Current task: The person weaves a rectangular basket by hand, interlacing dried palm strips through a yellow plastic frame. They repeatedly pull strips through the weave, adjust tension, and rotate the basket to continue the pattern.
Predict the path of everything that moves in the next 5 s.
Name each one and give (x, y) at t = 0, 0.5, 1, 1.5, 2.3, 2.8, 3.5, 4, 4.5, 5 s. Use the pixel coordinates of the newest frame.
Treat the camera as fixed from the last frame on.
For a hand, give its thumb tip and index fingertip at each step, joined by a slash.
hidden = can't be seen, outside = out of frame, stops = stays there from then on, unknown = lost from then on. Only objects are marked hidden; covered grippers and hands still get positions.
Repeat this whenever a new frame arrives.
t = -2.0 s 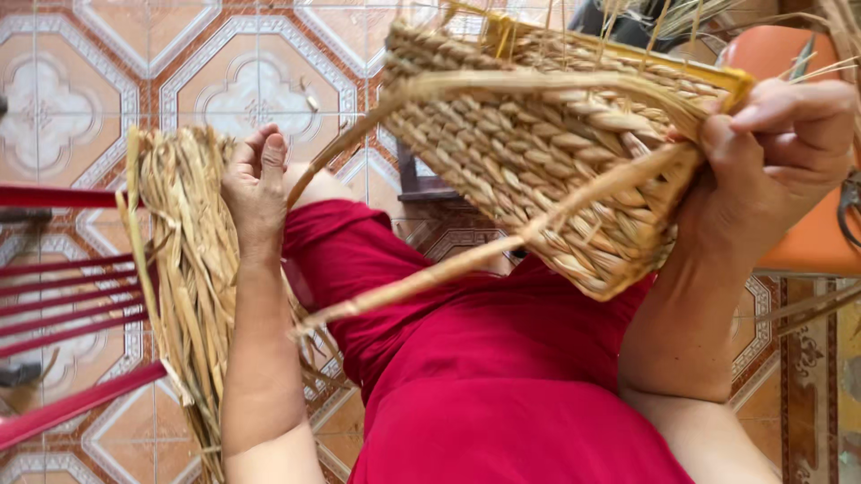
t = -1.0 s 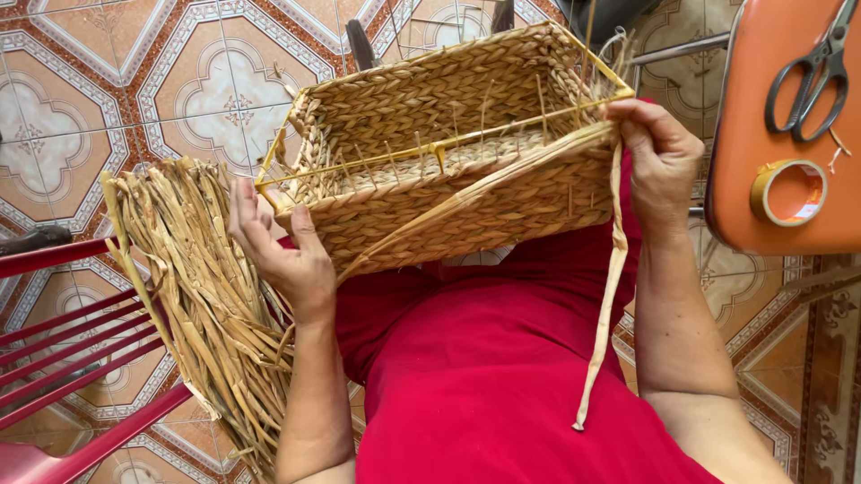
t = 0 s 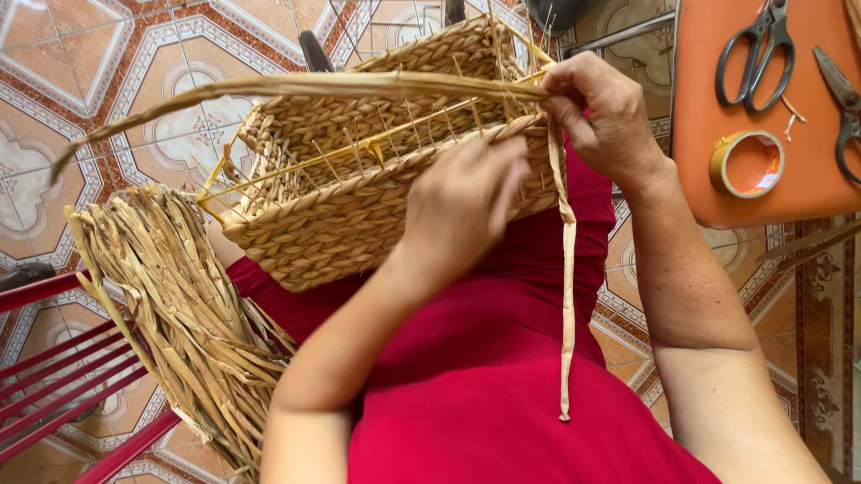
shorter dried palm strip: (569, 262) (551, 272) (552, 268) (396, 230) (474, 35) (381, 162) (404, 167) (373, 231) (500, 162) (479, 164)
long dried palm strip: (296, 85) (359, 126) (297, 201) (321, 221) (342, 227) (351, 235) (346, 243) (267, 92) (341, 155) (269, 170)
left hand: (530, 167)/(524, 140) (538, 131)/(536, 91) (528, 160)/(489, 114) (466, 141)/(473, 138) (493, 101)/(494, 90) (492, 138)/(484, 108) (465, 177)/(455, 158) (486, 153)/(474, 139) (488, 167)/(497, 152) (462, 197)/(420, 136)
right hand: (546, 95)/(550, 86) (542, 86)/(537, 83) (538, 83)/(539, 80) (525, 125)/(517, 99) (527, 86)/(531, 78) (510, 100)/(506, 98) (526, 104)/(524, 85) (498, 108)/(501, 96) (497, 107)/(485, 104) (493, 99)/(493, 87)

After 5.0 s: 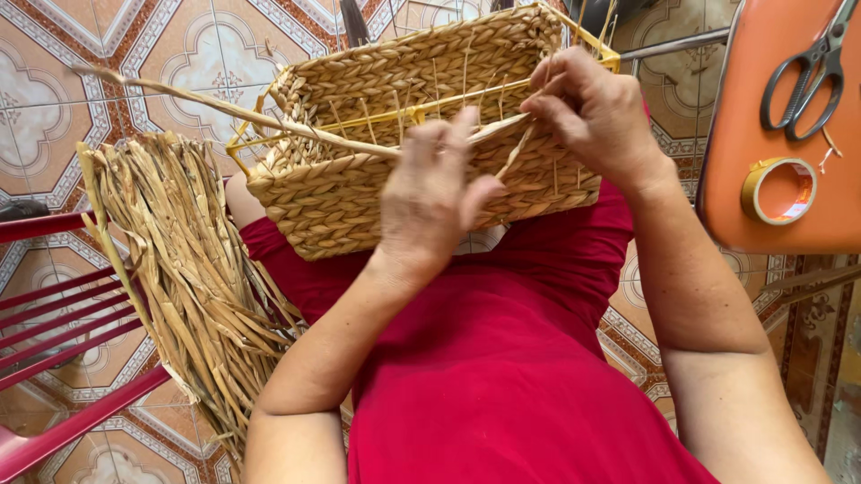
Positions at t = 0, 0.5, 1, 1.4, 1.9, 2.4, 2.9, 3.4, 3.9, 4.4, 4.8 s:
shorter dried palm strip: (514, 155) (455, 102) (539, 46) (481, 156) (439, 191) (439, 184) (404, 172) (442, 194) (486, 130) (461, 192) (463, 195)
long dried palm strip: (303, 130) (284, 126) (296, 123) (280, 121) (294, 257) (397, 309) (337, 233) (228, 121) (313, 75) (277, 134) (317, 249)
left hand: (494, 185)/(464, 117) (454, 130)/(453, 116) (519, 114)/(510, 123) (444, 155)/(429, 144) (398, 285)/(367, 259) (314, 407)/(312, 382) (495, 217)/(496, 134) (447, 159)/(424, 142) (489, 121)/(484, 117) (430, 168)/(414, 164) (315, 262)/(299, 258)
right hand: (539, 91)/(542, 78) (513, 115)/(512, 100) (531, 100)/(532, 92) (509, 117)/(504, 111) (509, 108)/(508, 100) (508, 108)/(514, 96) (530, 89)/(528, 79) (489, 120)/(486, 104) (505, 102)/(497, 96) (486, 115)/(488, 109) (486, 106)/(496, 101)

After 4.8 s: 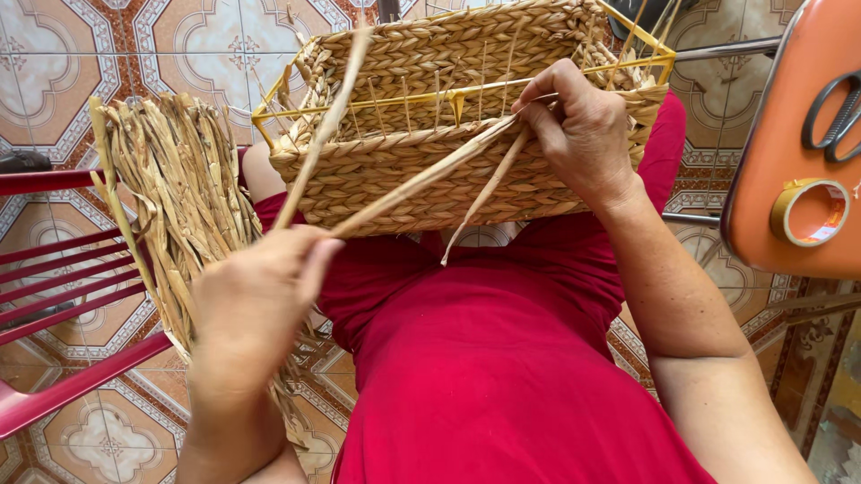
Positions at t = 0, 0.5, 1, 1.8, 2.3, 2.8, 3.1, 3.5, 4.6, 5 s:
shorter dried palm strip: (487, 188) (487, 185) (490, 123) (517, 58) (456, 134) (492, 120) (460, 130) (498, 129) (478, 158) (439, 117)
long dried palm strip: (336, 231) (365, 218) (316, 234) (351, 259) (431, 196) (357, 226) (282, 212) (241, 70) (326, 176) (270, 196)
left hand: (334, 244)/(317, 239) (240, 212)/(209, 198) (469, 134)/(476, 118) (505, 131)/(504, 114) (416, 150)/(422, 148) (470, 159)/(475, 131) (441, 162)/(441, 131) (495, 114)/(488, 114) (457, 186)/(419, 113) (415, 126)/(405, 112)
right hand: (522, 98)/(533, 93) (520, 98)/(531, 88) (509, 136)/(509, 106) (525, 97)/(525, 87) (506, 102)/(508, 98) (544, 89)/(541, 82) (487, 137)/(485, 109) (503, 105)/(498, 93) (502, 98)/(505, 87) (473, 123)/(468, 103)

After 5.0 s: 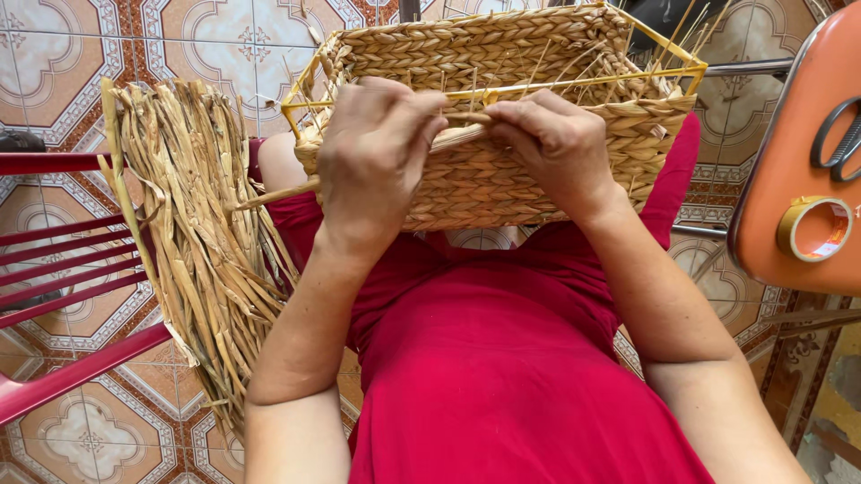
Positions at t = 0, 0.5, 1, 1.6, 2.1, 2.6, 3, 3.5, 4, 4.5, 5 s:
rectangular woven basket with yellow frame: (491, 118) (491, 115) (492, 117) (493, 116) (491, 119) (493, 121) (511, 113) (509, 109) (509, 107) (510, 104) (498, 118)
shorter dried palm strip: (464, 117) (473, 62) (504, 79) (467, 119) (441, 133) (443, 133) hidden hidden hidden hidden hidden
long dried palm strip: (307, 187) (494, 137) (484, 148) (435, 217) (435, 217) (427, 229) (412, 244) stops
flat kinked dried palm strip: hidden hidden hidden hidden hidden hidden hidden hidden (192, 190) (171, 168) (215, 162)
left hand: (443, 125)/(435, 110) (493, 161)/(485, 143) (482, 126)/(478, 103) (442, 111)/(457, 111) (387, 153)/(391, 143) (418, 247)/(418, 230) (208, 207)/(205, 198) (226, 191)/(217, 197) (201, 168)/(199, 166) (161, 150)/(166, 145) (226, 142)/(237, 135)
right hand: (497, 125)/(495, 105) (515, 112)/(509, 94) (513, 144)/(499, 104) (561, 138)/(552, 115) (624, 134)/(622, 122) (537, 163)/(527, 153) (584, 154)/(574, 152) (578, 163)/(568, 159) (559, 159)/(551, 161) (557, 159)/(548, 161) (532, 172)/(533, 119)

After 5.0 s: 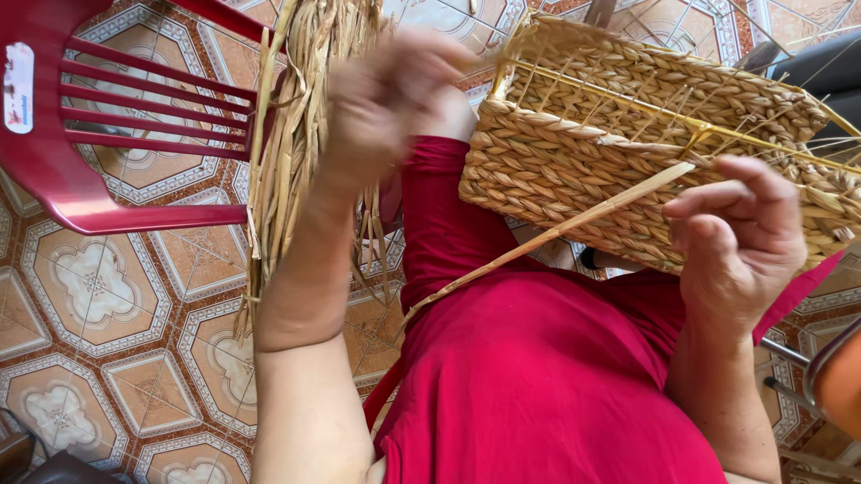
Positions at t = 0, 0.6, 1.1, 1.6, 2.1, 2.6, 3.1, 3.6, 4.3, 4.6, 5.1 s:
long dried palm strip: (541, 239) (541, 239) (541, 239) (668, 173) (648, 183) (658, 173) (662, 171) (648, 168) (564, 27) (612, 78) (452, 110)
flat kinked dried palm strip: (372, 82) (481, 105) (428, 138) (431, 152) (410, 186) (406, 184) (407, 202) (411, 206) stops
left hand: (441, 70)/(456, 68) (485, 116)/(486, 97) (634, 184)/(639, 167) (635, 199)/(652, 167) (649, 162)/(653, 145) (647, 150)/(635, 138) (644, 156)/(640, 146) (587, 190)/(624, 148) (640, 146)/(646, 143) (646, 165)/(656, 158) (592, 202)/(620, 131)
right hand: (707, 222)/(731, 173) (735, 224)/(743, 228) (683, 195)/(693, 185) (639, 200)/(654, 190) (673, 149)/(685, 144) (671, 151)/(685, 146) (675, 151)/(683, 145) (679, 155)/(687, 140) (669, 145)/(671, 138) (658, 137)/(656, 131) (652, 125)/(671, 115)

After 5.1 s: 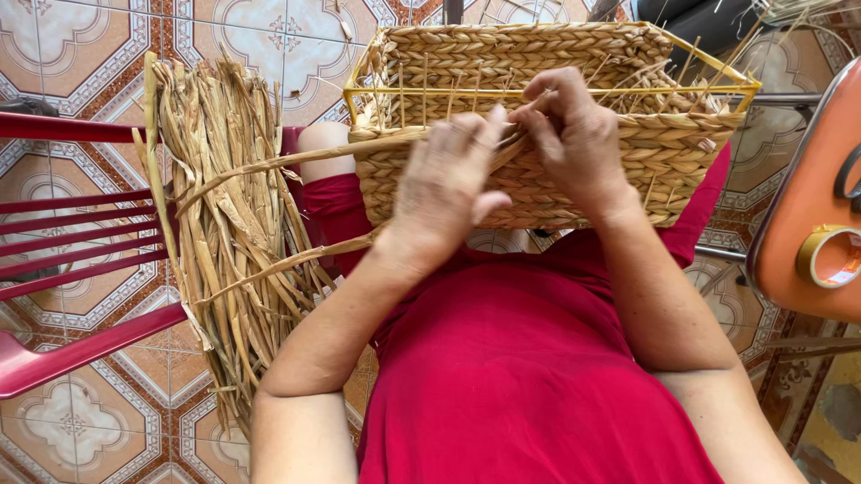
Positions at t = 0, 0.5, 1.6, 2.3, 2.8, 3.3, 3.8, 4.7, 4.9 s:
long dried palm strip: (323, 153) (307, 156) (295, 155) (299, 121) (334, 203) (347, 205) (389, 46) (287, 160) (274, 140)
flat kinked dried palm strip: (334, 249) (481, 121) (317, 197) (412, 72) (308, 150) (321, 209) (248, 233) (310, 284) (329, 222)
left hand: (495, 187)/(491, 117) (459, 144)/(463, 117) (463, 116)/(471, 94) (505, 150)/(505, 136) (439, 141)/(429, 134) (449, 162)/(445, 147) (455, 152)/(439, 140) (452, 166)/(431, 155) (473, 167)/(457, 151)
right hand: (522, 100)/(532, 86) (501, 124)/(503, 109) (507, 136)/(505, 111) (517, 113)/(516, 104) (506, 101)/(506, 99) (513, 111)/(509, 102) (485, 107)/(491, 101) (476, 107)/(481, 105) (481, 106)/(490, 106)

